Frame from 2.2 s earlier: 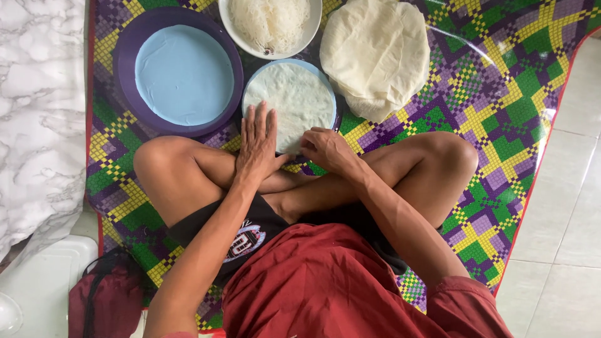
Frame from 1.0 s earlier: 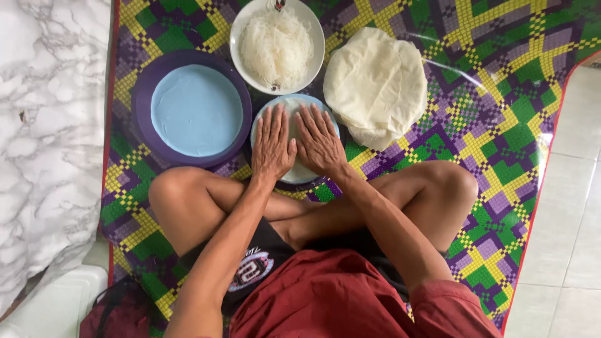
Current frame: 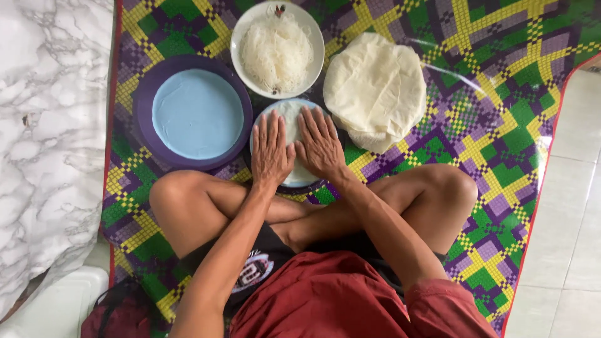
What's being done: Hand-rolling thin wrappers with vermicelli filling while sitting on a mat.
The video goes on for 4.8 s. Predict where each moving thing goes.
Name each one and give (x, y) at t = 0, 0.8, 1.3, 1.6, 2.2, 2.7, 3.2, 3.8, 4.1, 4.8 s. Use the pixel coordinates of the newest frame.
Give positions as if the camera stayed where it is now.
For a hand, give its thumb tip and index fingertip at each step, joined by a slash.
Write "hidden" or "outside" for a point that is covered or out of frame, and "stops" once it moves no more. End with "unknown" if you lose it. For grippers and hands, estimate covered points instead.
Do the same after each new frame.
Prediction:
left hand: (293, 142)/(282, 117) (297, 132)/(290, 105) (294, 170)/(280, 135) (291, 182)/(280, 136) (296, 184)/(280, 136) (296, 185)/(279, 135) (296, 185)/(279, 135) (289, 187)/(273, 133) (291, 184)/(274, 134) (302, 192)/(296, 167)
right hand: (295, 143)/(299, 116) (300, 141)/(304, 116) (305, 179)/(299, 158) (307, 189)/(298, 166) (304, 185)/(302, 149) (311, 186)/(306, 140) (304, 185)/(301, 141) (306, 184)/(304, 140) (306, 184)/(304, 141) (309, 181)/(310, 166)

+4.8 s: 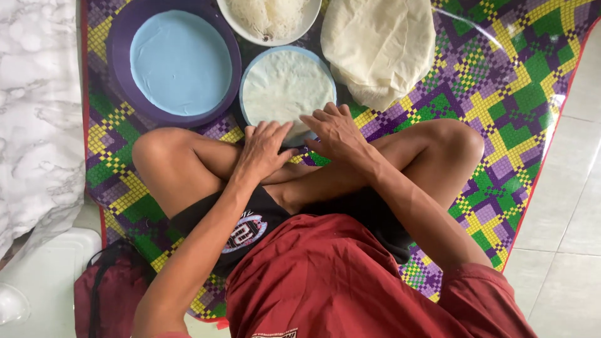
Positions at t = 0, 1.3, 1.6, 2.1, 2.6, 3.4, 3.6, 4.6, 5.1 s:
left hand: (297, 153)/(292, 126) (268, 80)/(257, 64) (259, 70)/(255, 59) (280, 90)/(265, 63) (268, 89)/(261, 69) (274, 93)/(255, 72) (272, 96)/(259, 72) (260, 44)/(250, 20) (249, 16)/outside
right hand: (306, 141)/(306, 124) (304, 80)/(302, 62) (307, 73)/(301, 54) (283, 89)/(282, 61) (283, 96)/(287, 67) (289, 90)/(282, 68) (290, 90)/(280, 69) (281, 42)/(278, 20) outside

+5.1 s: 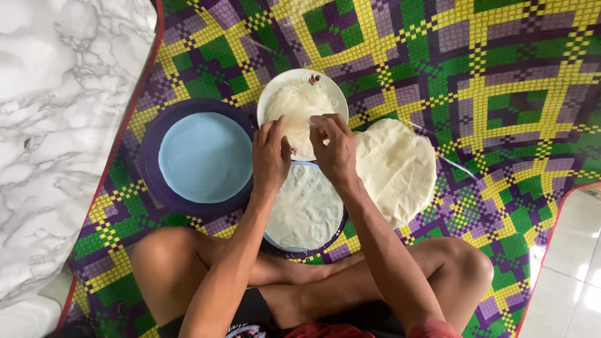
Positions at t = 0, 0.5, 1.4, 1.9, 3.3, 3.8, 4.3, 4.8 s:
pinch of white vermicelli: hidden hidden (308, 122) (301, 109) (300, 120) (307, 127) (297, 126) (297, 127)
left hand: (282, 139)/(284, 117) (306, 147)/(299, 108) (299, 122)/(307, 110) (303, 109)/(301, 106) (296, 117)/(301, 113) (299, 115)/(307, 116) (296, 125)/(299, 118) (296, 125)/(300, 119)
right hand: (315, 126)/(311, 120) (307, 130)/(304, 126) (313, 129)/(317, 117) (329, 136)/(328, 121) (328, 117)/(323, 111) (317, 125)/(317, 117) (320, 140)/(318, 134) (323, 127)/(327, 119)

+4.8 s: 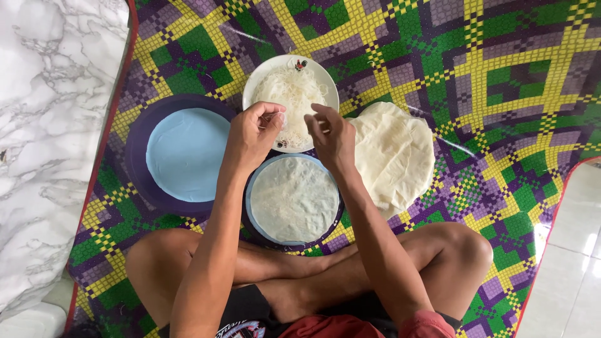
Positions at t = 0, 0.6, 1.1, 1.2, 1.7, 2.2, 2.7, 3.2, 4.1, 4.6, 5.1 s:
pinch of white vermicelli: (282, 119) (290, 153) (285, 220) (285, 221) (295, 222) (289, 219) (293, 219) stops
left hand: (280, 116)/(284, 110) (284, 148)/(288, 141) (278, 219)/(279, 211) (277, 221)/(280, 213) (279, 218)/(289, 210) (282, 211)/(279, 196) (289, 222)/(278, 201) (300, 233)/(285, 205) (291, 234)/(283, 212) (285, 227)/(286, 213) (290, 232)/(284, 214)
right hand: (311, 117)/(314, 107) (293, 167)/(290, 147) (299, 220)/(294, 214) (296, 222)/(292, 216) (314, 214)/(301, 209) (296, 208)/(298, 209) (299, 234)/(298, 211) (304, 227)/(307, 219) (307, 228)/(305, 214) (317, 221)/(310, 214) (310, 224)/(307, 216)

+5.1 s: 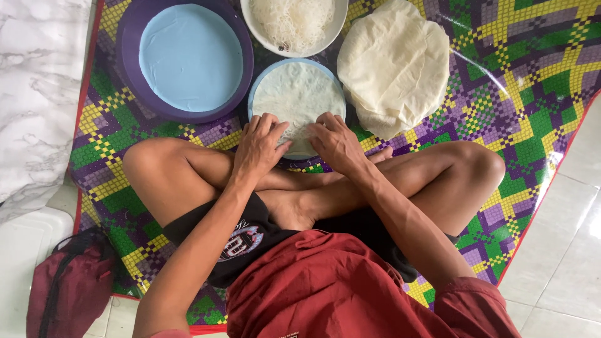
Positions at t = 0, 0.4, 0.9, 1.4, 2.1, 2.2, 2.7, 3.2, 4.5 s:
left hand: (292, 144)/(286, 125) (291, 143)/(286, 122) (286, 137)/(279, 126) (288, 135)/(283, 124) (286, 137)/(293, 128) (289, 136)/(294, 128) (277, 73)/(282, 58) (293, 19)/outside outside
right hand: (312, 136)/(309, 128) (311, 143)/(309, 124) (318, 139)/(312, 128) (315, 138)/(312, 126) (312, 132)/(310, 128) (314, 130)/(310, 130) (306, 53)/(307, 38) outside (310, 36)/(318, 7)

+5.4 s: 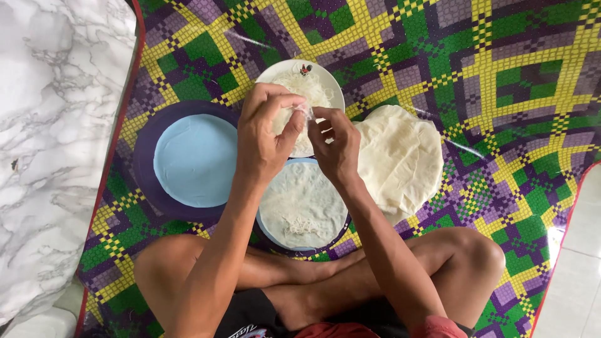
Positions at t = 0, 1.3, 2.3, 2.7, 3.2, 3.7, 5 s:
pinch of white vermicelli: (303, 111) (306, 227) (301, 243) (308, 239) (307, 242) (304, 232) (305, 230)
left hand: (302, 110)/(305, 100) (295, 227)/(298, 218) (292, 241)/(288, 219) (297, 240)/(300, 232) (295, 241)/(297, 232) (295, 239)/(293, 218) (296, 241)/(290, 226)
right hand: (311, 121)/(311, 113) (320, 226)/(317, 223) (315, 250)/(311, 252) (331, 243)/(326, 242) (334, 244)/(331, 245) (322, 237)/(318, 233) (327, 234)/(323, 223)

